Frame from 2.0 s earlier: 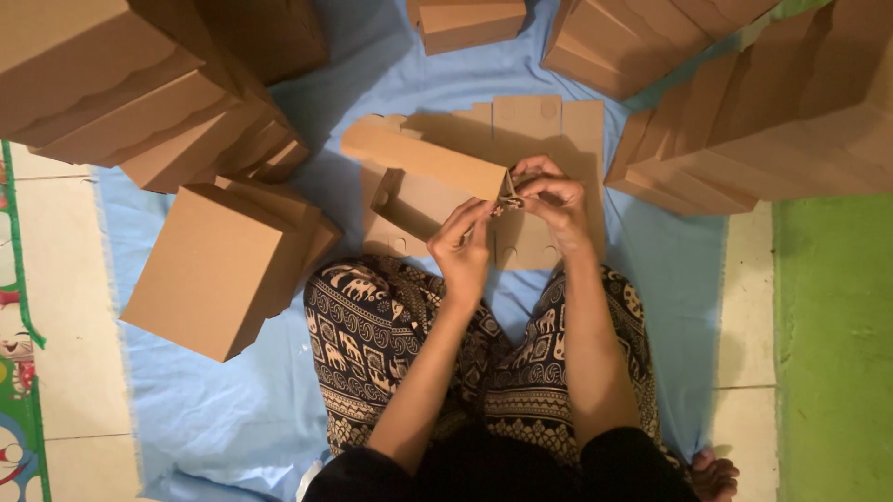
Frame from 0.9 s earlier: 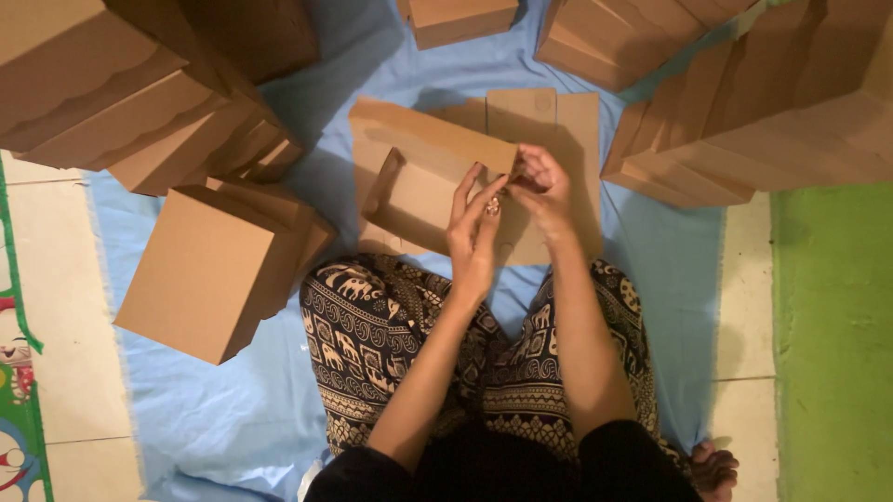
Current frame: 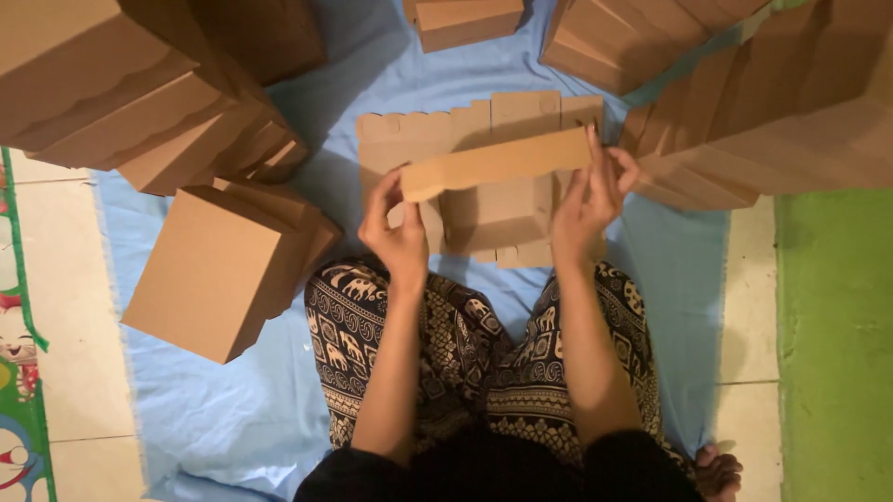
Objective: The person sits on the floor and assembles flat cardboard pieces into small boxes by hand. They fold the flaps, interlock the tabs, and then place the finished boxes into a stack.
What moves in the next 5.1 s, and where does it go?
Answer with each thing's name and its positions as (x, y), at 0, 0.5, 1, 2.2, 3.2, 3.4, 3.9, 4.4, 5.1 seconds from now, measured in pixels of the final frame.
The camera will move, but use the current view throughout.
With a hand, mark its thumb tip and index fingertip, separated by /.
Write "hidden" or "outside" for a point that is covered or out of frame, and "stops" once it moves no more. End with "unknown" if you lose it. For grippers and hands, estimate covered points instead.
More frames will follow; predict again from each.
small brown cardboard box: (495, 188) (513, 172) (524, 156) (526, 164) (520, 172) (512, 167) (515, 185) (494, 197) (490, 195)
left hand: (412, 182)/(403, 168) (435, 193)/(441, 187) (442, 188)/(448, 182) (469, 204)/(475, 204) (479, 207)/(463, 194) (467, 194)/(454, 181) (448, 185)/(455, 166) (434, 217)/(434, 206) (444, 215)/(438, 184)
right hand: (592, 162)/(594, 130) (471, 195)/(474, 183) (496, 189)/(497, 185) (491, 202)/(502, 181) (487, 196)/(491, 180) (505, 181)/(507, 178) (580, 172)/(578, 135) (549, 217)/(548, 184) (512, 210)/(527, 212)

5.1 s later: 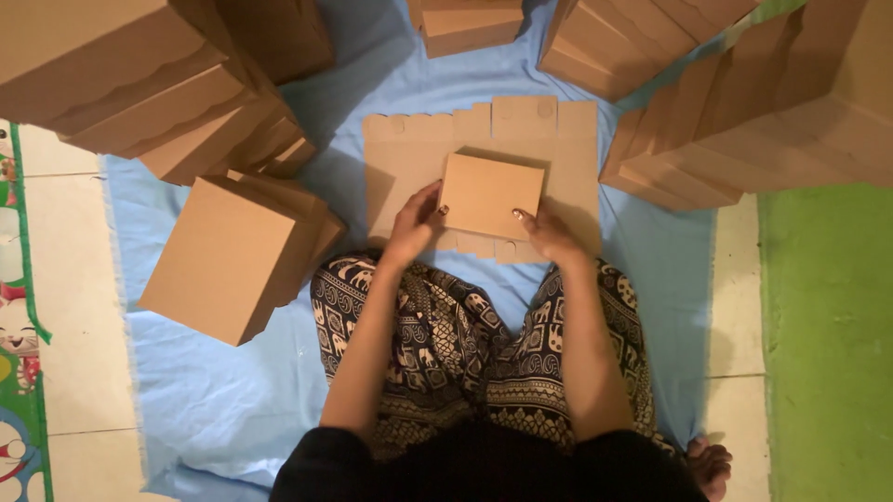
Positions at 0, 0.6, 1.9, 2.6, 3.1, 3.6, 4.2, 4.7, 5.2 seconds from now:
small brown cardboard box: (491, 197) (499, 172) (199, 230) stops
scalloped cardboard box blank: (481, 179) (481, 179) (487, 180) (486, 181) (480, 173) (490, 168) (495, 166) (514, 174) (490, 183)
left hand: (448, 213)/(443, 184) (422, 176)/(413, 164) (444, 218)/(410, 174) (414, 185)/(389, 186) (383, 177)/(408, 176) (491, 233)/(489, 206) (507, 272)/(521, 243) (508, 273)/(515, 243) (498, 234)/(498, 212)
right hand: (513, 209)/(526, 213) (531, 173)/(547, 170) (447, 174)/(459, 155) (495, 251)/(524, 182) (530, 201)/(532, 183) (545, 188)/(545, 171) (547, 187)/(552, 188) (580, 181)/(585, 172) (504, 202)/(502, 192)

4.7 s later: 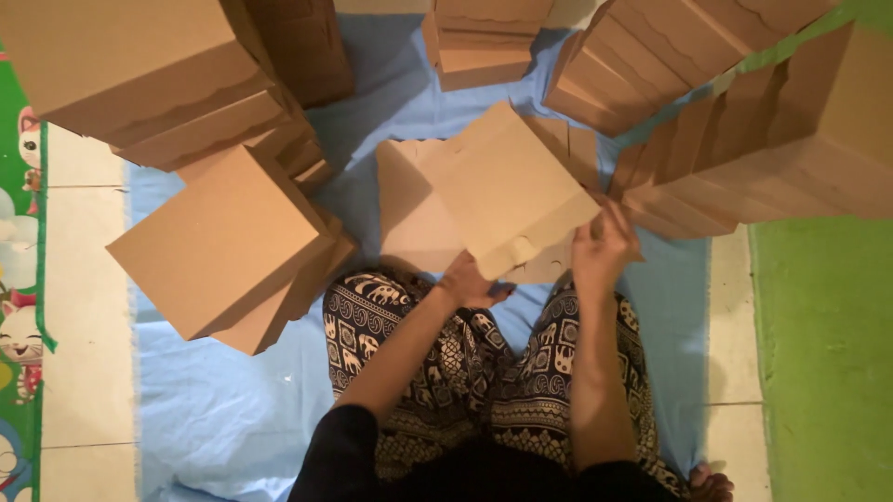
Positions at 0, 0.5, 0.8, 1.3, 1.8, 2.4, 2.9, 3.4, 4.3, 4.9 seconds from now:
scalloped cardboard box blank: (516, 199) (493, 207) (493, 208) (486, 209) (481, 196) (532, 169) (499, 186) (438, 183) (431, 188) (428, 188)
left hand: (507, 294)/(515, 266) (500, 256)/(499, 236) (493, 267)/(484, 257) (493, 262)/(483, 253) (494, 269)/(492, 257) (487, 258)/(493, 236) (497, 317)/(470, 252) (426, 276)/(392, 239) (523, 263)/(504, 239) (505, 254)/(503, 259)
right hand: (580, 207)/(585, 199) (507, 226)/(505, 215) (484, 242)/(485, 237) (490, 248)/(486, 248) (496, 230)/(501, 226) (561, 250)/(581, 228) (497, 213)/(520, 202) (545, 223)/(566, 210) (522, 235)/(519, 238) (522, 216)/(530, 206)

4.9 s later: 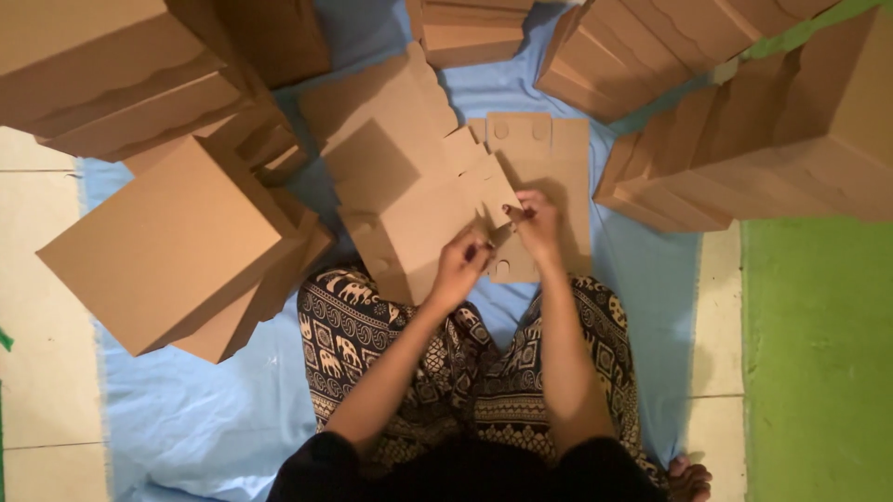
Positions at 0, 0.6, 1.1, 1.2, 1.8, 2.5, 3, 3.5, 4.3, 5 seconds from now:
left hand: (491, 251)/(488, 256) (493, 239)/(486, 235) (494, 238)/(485, 231) (495, 238)/(487, 231) (484, 240)/(479, 226) (483, 242)/(479, 227) (488, 238)/(478, 226) (488, 238)/(478, 227) (488, 237)/(479, 226) (470, 218)/(478, 219)
right hand: (509, 208)/(518, 197) (519, 232)/(509, 219) (516, 235)/(508, 224) (515, 234)/(509, 223) (518, 231)/(512, 220) (512, 232)/(507, 221) (510, 236)/(505, 223) (507, 237)/(501, 226) (512, 230)/(510, 223) (498, 237)/(503, 228)

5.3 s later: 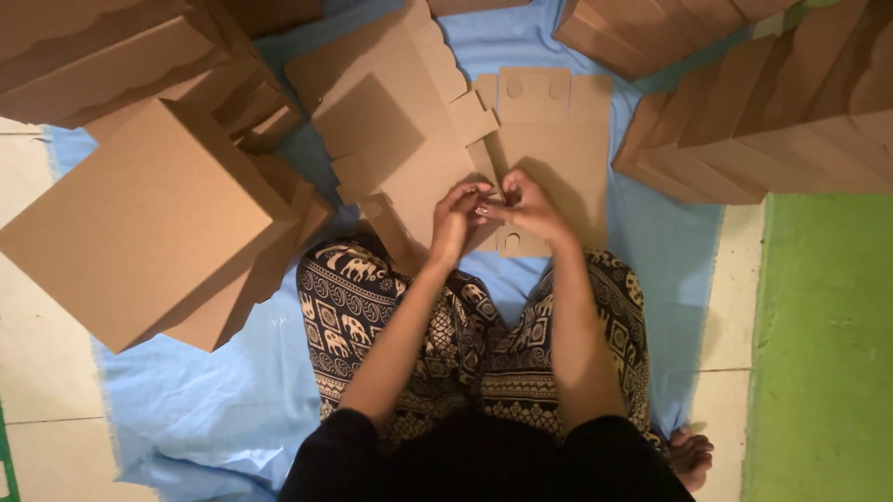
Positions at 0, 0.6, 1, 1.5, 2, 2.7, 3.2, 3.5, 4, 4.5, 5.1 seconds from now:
scalloped cardboard box blank: (402, 135) (440, 153) (434, 135) (437, 134) stops
left hand: (478, 191)/(489, 186) (438, 260)/(391, 222) (454, 255)/(403, 219) (463, 252)/(411, 222) (471, 245)/(436, 226) (473, 246)/(438, 225) (474, 246)/(439, 225) (472, 247)/(441, 219) (476, 242)/(440, 212) stops
right hand: (487, 209)/(504, 190) (550, 179)/(564, 187) (503, 279)/(492, 257) (511, 214)/(505, 217) (503, 225)/(500, 220) (497, 222)/(494, 217) (500, 229)/(496, 219) (498, 231)/(497, 217) (496, 230)/(493, 212) (496, 235)/(487, 222) (526, 241)/(489, 224)

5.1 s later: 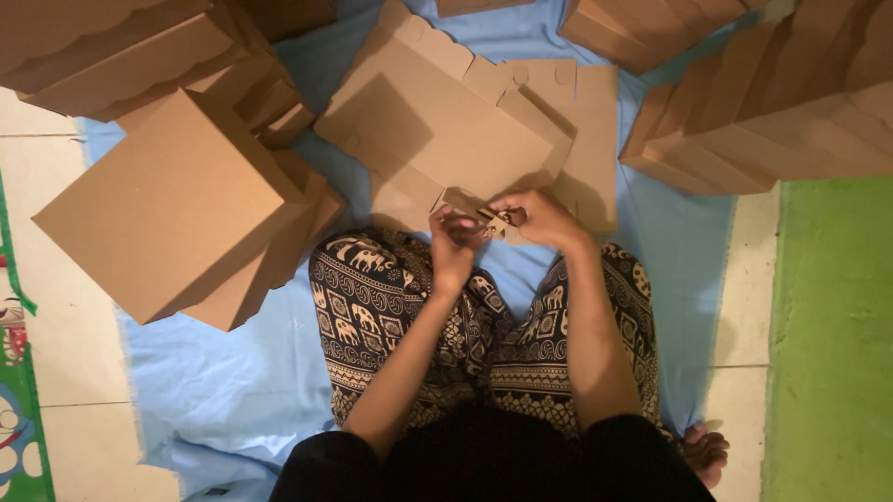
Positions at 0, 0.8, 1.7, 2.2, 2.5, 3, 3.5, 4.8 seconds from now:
scalloped cardboard box blank: (444, 123) (442, 123) (459, 152) (492, 116) (466, 138) (472, 126) (469, 123) (464, 138)
left hand: (484, 235)/(454, 204) (499, 226)/(481, 202) (436, 251)/(434, 204) (434, 220)/(431, 179) (449, 214)/(434, 179) (536, 123)/(512, 103) (512, 161)/(511, 152) (504, 199)/(503, 176)
right hand: (531, 229)/(494, 214) (505, 205)/(492, 181) (525, 174)/(565, 125) (551, 163)/(597, 125) (524, 175)/(538, 145) (530, 169)/(526, 151) (531, 152)/(541, 148) (525, 182)/(529, 175)

